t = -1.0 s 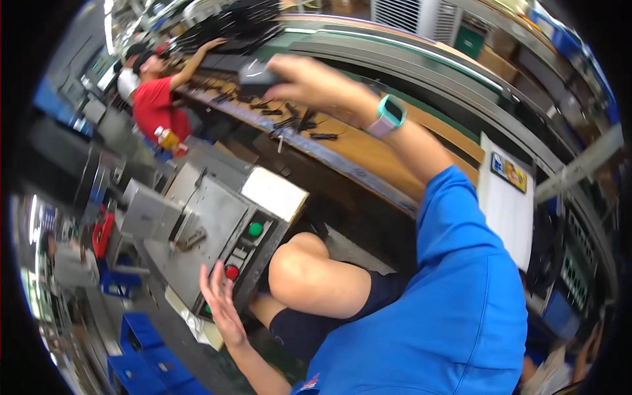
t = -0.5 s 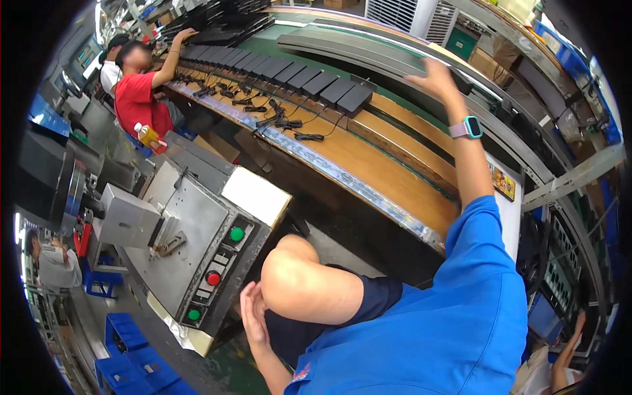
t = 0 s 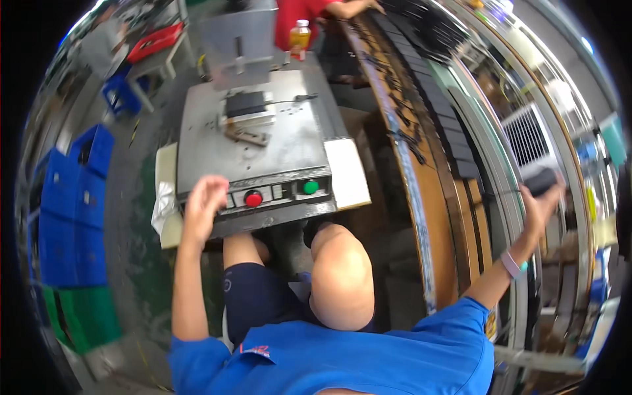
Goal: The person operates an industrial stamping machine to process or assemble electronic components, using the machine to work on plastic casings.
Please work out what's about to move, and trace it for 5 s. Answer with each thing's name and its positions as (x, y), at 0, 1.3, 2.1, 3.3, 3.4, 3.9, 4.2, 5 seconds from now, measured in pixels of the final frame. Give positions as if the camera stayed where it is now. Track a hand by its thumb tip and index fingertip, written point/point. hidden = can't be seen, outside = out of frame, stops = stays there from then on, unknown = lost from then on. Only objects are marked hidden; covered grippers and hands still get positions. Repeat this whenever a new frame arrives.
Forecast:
black power adapter casing: (245, 104) (203, 225) (481, 137) hidden hidden hidden hidden hidden
black power adapter casing: (540, 183) (240, 108) hidden (235, 106) (235, 106) (173, 184) (199, 249) (323, 153)
black power adapter casing: (466, 170) (466, 170) (466, 170) (558, 140) (543, 132) (316, 83) (246, 103) hidden
left hand: (224, 191)/(226, 186) (216, 232)/(198, 209) (264, 243)/(270, 214) (213, 139)/(205, 128) (220, 126)/(208, 111) (143, 181)/(160, 154) (198, 239)/(187, 221) (284, 212)/(254, 148)
right hand: (524, 181)/(554, 171) (275, 131)/(252, 98) (481, 158)/(498, 146) (537, 132)/(560, 136) (523, 130)/(544, 126) (310, 93)/(309, 87) (250, 113)/(238, 89) (337, 169)/(338, 142)

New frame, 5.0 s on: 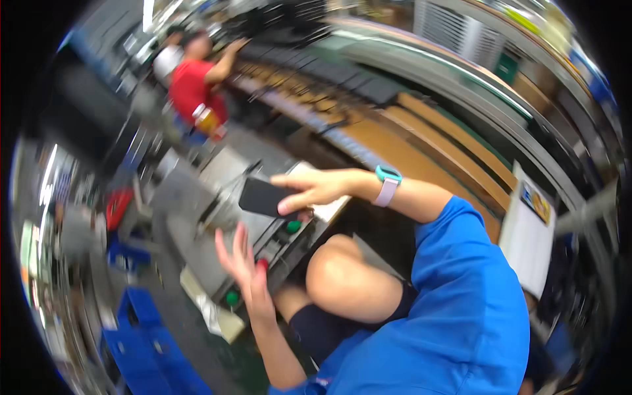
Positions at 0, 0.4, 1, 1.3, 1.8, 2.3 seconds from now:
black power adapter casing: (269, 198) (486, 88) hidden hidden hidden hidden
black power adapter casing: hidden hidden (205, 203) (205, 203) (210, 266) (248, 305)
black power adapter casing: (380, 93) (380, 93) (386, 88) (382, 6) (252, 148) (198, 207)
left hand: (264, 264)/(222, 232) (310, 315)/(292, 285) (296, 281)/(270, 255) (204, 233)/(184, 228) (189, 278)/(183, 257) (249, 300)/(230, 296)
right hand: (286, 202)/(274, 181) (482, 91)/(487, 82) (379, 101)/(395, 73) (375, 27)/outside (264, 156)/(263, 145) (223, 203)/(194, 195)

